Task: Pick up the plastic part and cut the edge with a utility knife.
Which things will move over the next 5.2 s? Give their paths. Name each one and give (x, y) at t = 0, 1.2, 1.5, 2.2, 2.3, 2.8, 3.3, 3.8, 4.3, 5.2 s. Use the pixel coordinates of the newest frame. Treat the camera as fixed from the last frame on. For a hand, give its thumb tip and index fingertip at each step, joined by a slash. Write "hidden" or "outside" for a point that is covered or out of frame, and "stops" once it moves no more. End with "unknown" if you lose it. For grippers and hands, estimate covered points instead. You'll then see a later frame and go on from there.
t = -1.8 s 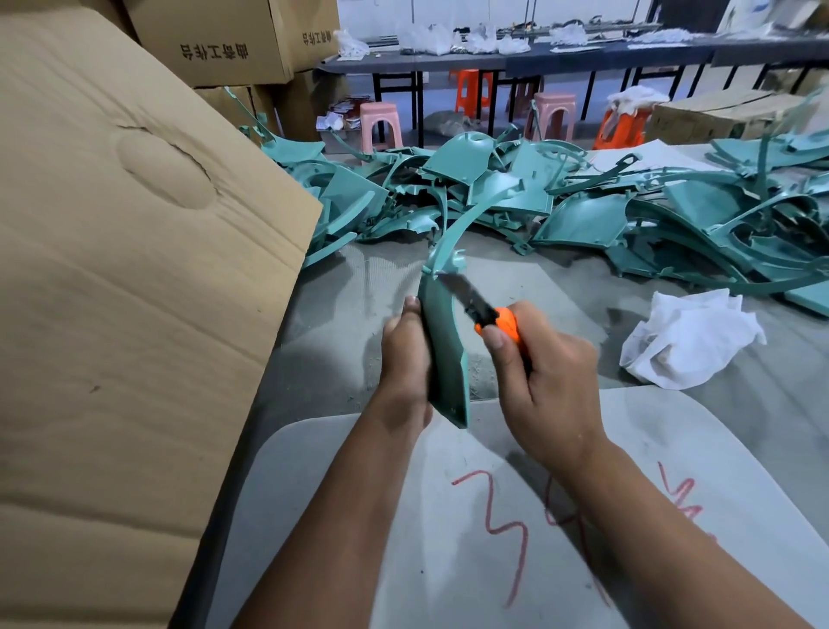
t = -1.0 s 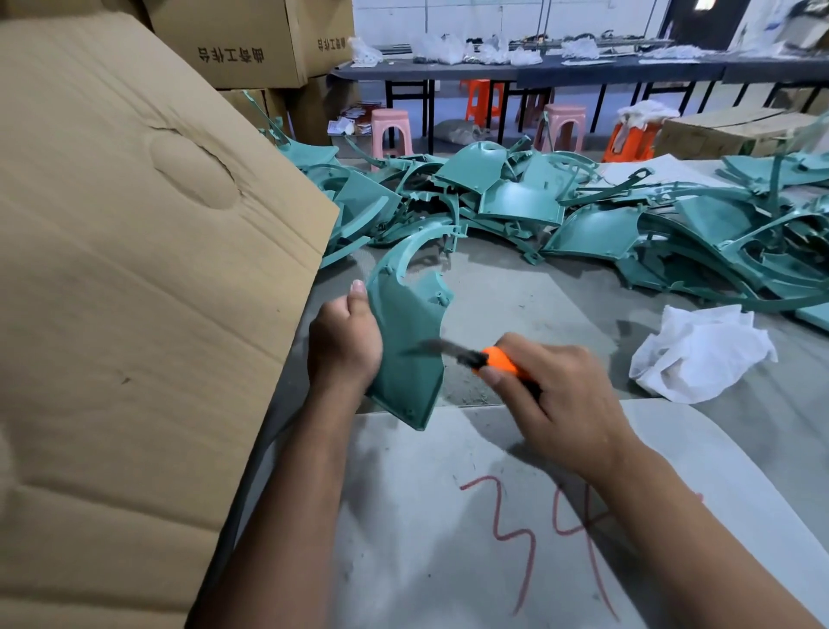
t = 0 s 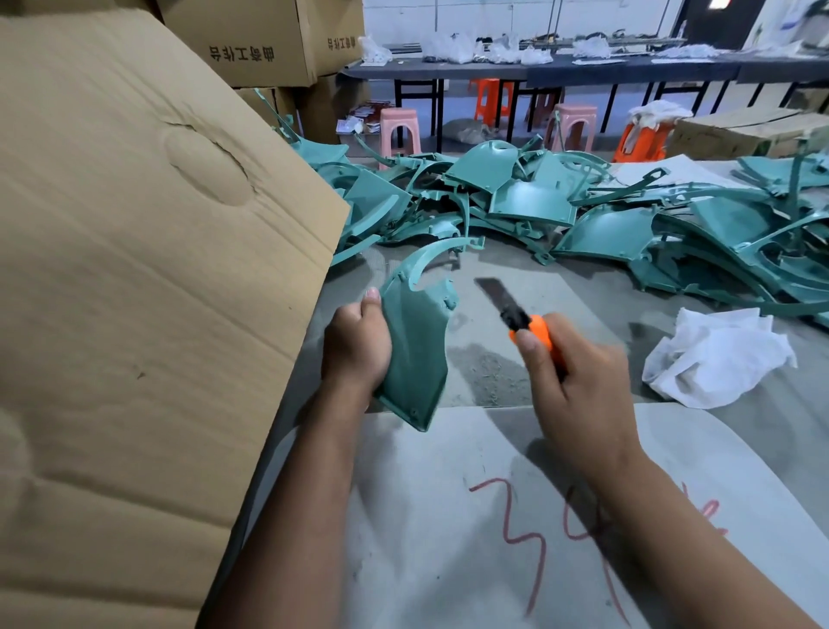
teal plastic panel with curved arm: (417, 336) (394, 310) (430, 322) (409, 331) (413, 330) (413, 346) (440, 361) (424, 341) (422, 344) (405, 342)
orange utility knife: (536, 335) (483, 383) (519, 344) (517, 348) (528, 354) (543, 347) (620, 301) (554, 317) (671, 292) (646, 303)
left hand: (367, 285)/(382, 319) (355, 295)/(383, 308) (405, 300)/(419, 327) (351, 283)/(363, 312) (352, 281)/(362, 310) (395, 279)/(410, 329) (509, 352)/(480, 370) (497, 363)/(476, 368) (479, 359)/(475, 372) (431, 338)/(441, 360)
right hand: (527, 324)/(544, 363) (468, 377)/(485, 391) (506, 339)/(525, 367) (501, 349)/(533, 373) (507, 353)/(537, 378) (532, 336)/(555, 372) (609, 291)/(619, 323) (540, 310)/(564, 337) (672, 294)/(679, 278) (647, 318)/(642, 318)

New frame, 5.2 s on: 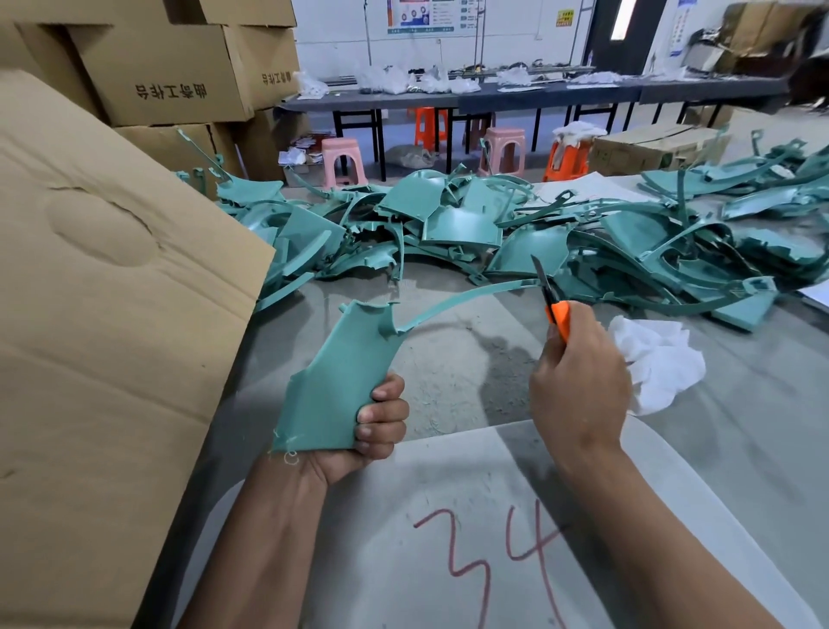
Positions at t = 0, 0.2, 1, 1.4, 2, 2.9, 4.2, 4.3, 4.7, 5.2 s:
teal plastic panel with curved arm: (341, 380) (347, 383) (409, 336) (418, 352) (416, 349) (426, 355) (393, 361) (396, 362) (391, 372) (387, 374)
orange utility knife: (561, 318) (549, 322) (475, 347) (465, 357) (473, 350) (477, 349) (493, 342) (476, 353) (547, 327) (582, 320)
left hand: (369, 371)/(376, 395) (357, 366)/(368, 389) (403, 341)/(392, 323) (436, 345)/(429, 381) (422, 349)/(424, 365) (436, 363)/(429, 382) (377, 385)/(384, 359) (382, 385)/(390, 361) (377, 401)/(386, 367) (368, 399)/(381, 363)
right hand: (564, 331)/(559, 332) (547, 335)/(544, 340) (468, 348)/(473, 360) (457, 357)/(463, 370) (466, 347)/(473, 368) (468, 348)/(482, 369) (486, 342)/(494, 365) (469, 352)/(484, 374) (535, 323)/(543, 346) (573, 315)/(577, 339)

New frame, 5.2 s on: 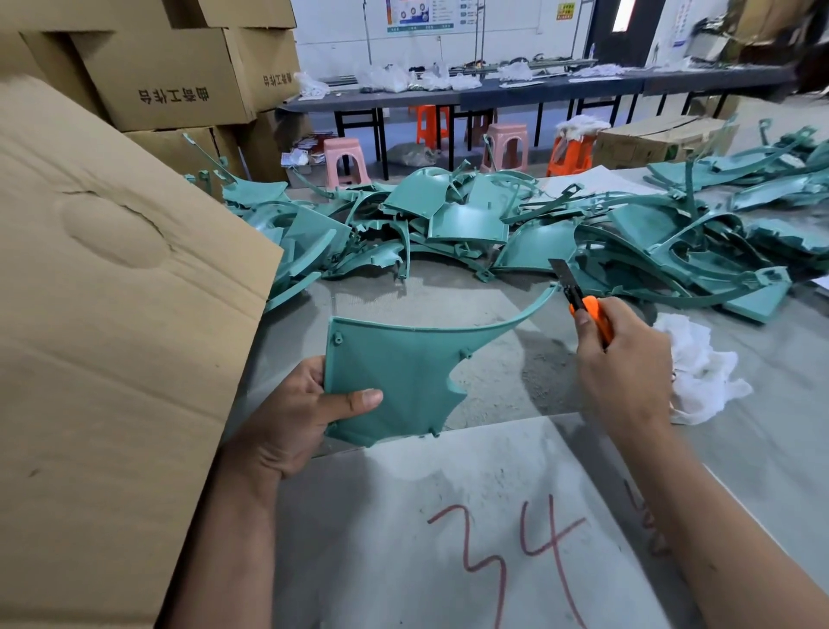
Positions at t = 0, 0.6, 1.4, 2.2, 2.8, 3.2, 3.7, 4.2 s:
teal plastic panel with curved arm: (398, 372) (421, 350) (411, 331) (471, 348) (517, 367) (469, 307) (469, 338) (476, 350)
orange utility knife: (592, 315) (535, 328) (478, 349) (552, 346) (554, 376) (545, 369) (534, 366) (531, 367)
left hand: (380, 397)/(391, 361) (410, 375)/(415, 355) (399, 349)/(400, 327) (454, 363)/(441, 325) (442, 348)/(443, 323) (450, 338)/(432, 328) (458, 367)/(435, 348) (473, 369)/(473, 319)
right hand: (583, 310)/(588, 334) (525, 325)/(532, 349) (473, 348)/(485, 376) (516, 317)/(518, 318) (537, 327)/(542, 322) (523, 319)/(518, 334) (530, 325)/(509, 330) (523, 321)/(510, 307)

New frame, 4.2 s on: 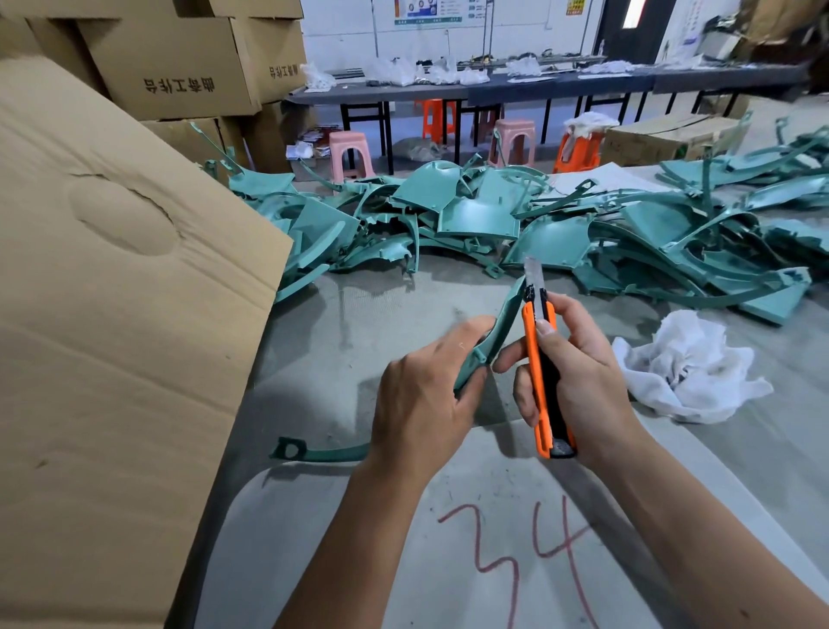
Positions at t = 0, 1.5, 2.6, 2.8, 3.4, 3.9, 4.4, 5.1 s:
teal plastic panel with curved arm: (490, 348) (455, 362) (433, 358) (431, 355) (445, 348) (449, 352) (444, 346) (398, 328)
orange utility knife: (545, 366) (578, 350) (561, 368) (557, 373) (569, 348) (558, 340) (559, 343) (553, 374)
left hand: (486, 367)/(487, 316) (438, 335)/(438, 303) (401, 373)/(447, 324) (402, 370)/(445, 322) (398, 368)/(444, 339) (396, 364)/(448, 343) (389, 360)/(434, 337) (362, 342)/(355, 307)
right hand: (538, 319)/(525, 304) (551, 322)/(546, 327) (526, 365)/(533, 374) (524, 371)/(527, 373) (528, 340)/(536, 352) (526, 334)/(527, 333) (515, 346)/(510, 349) (496, 376)/(496, 358)

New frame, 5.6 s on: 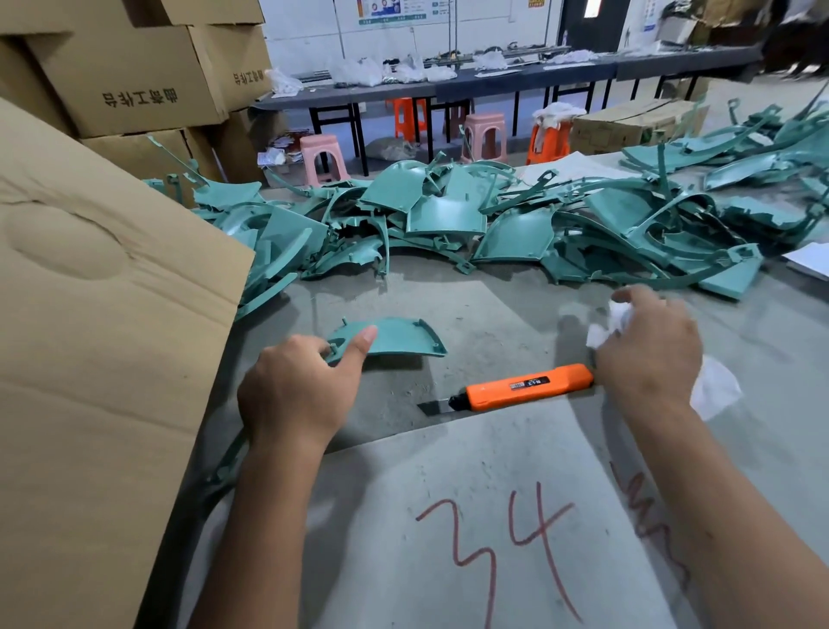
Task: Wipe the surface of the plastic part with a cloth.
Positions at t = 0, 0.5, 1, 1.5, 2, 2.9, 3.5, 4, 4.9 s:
teal plastic panel with curved arm: (385, 338) (455, 303) (442, 317) (455, 335) (494, 318) (435, 328) (449, 349) (461, 319) (437, 325)
white cloth: (674, 361) (515, 318) (515, 331) (523, 310) (571, 319) (500, 316) (515, 302) (531, 296) (551, 285)
left hand: (363, 321)/(330, 382) (452, 351)/(428, 371) (419, 353)/(371, 385) (417, 335)/(392, 328) (525, 388)/(479, 357) (438, 346)/(439, 326) (440, 354)/(433, 338) (445, 349)/(468, 344) (416, 345)/(421, 320)
right hand: (618, 333)/(621, 300) (504, 305)/(501, 291) (496, 310)/(536, 349) (501, 309)/(496, 296) (557, 311)/(542, 321) (500, 304)/(499, 328) (493, 310)/(489, 292) (524, 296)/(510, 290) (578, 279)/(537, 267)

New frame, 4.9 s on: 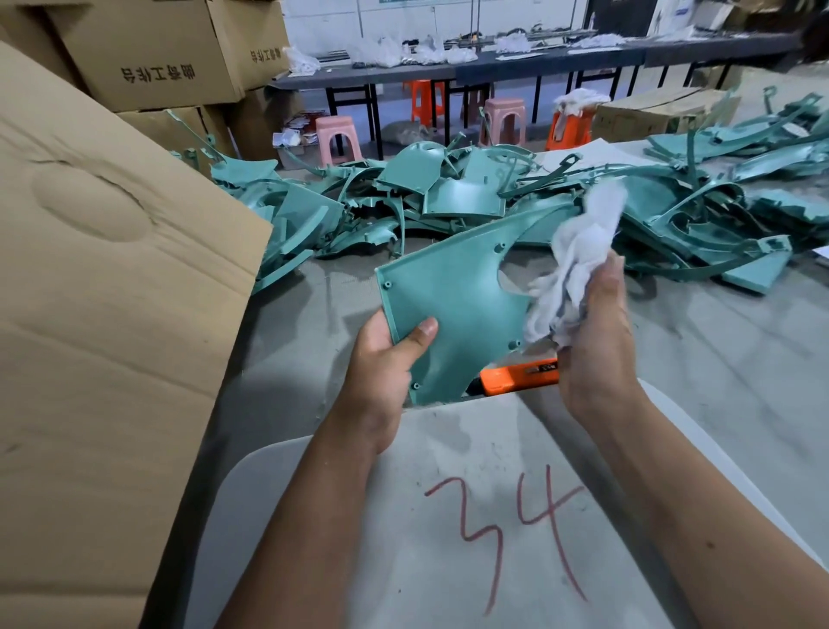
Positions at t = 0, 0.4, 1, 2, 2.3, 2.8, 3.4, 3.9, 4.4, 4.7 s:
teal plastic panel with curved arm: (453, 305) (462, 317) (456, 332) (434, 321) (409, 332) (444, 322) (446, 323) (472, 329) (507, 338) (495, 331)
white cloth: (574, 266) (540, 275) (532, 306) (590, 266) (640, 258) (554, 258) (539, 276) (580, 256) (574, 267) (559, 283)
left hand: (431, 324)/(437, 299) (443, 329)/(443, 294) (429, 312)/(437, 304) (408, 311)/(417, 314) (384, 313)/(392, 303) (420, 313)/(410, 309) (445, 315)/(437, 335) (467, 330)/(450, 352) (472, 334)/(496, 328) (475, 332)/(489, 323)
right hand: (600, 262)/(558, 250) (518, 281)/(487, 280) (500, 317)/(488, 334) (575, 271)/(573, 285) (615, 253)/(590, 263) (540, 273)/(529, 298) (503, 293)/(472, 299) (579, 275)/(564, 282) (541, 280)/(540, 293) (529, 289)/(520, 317)

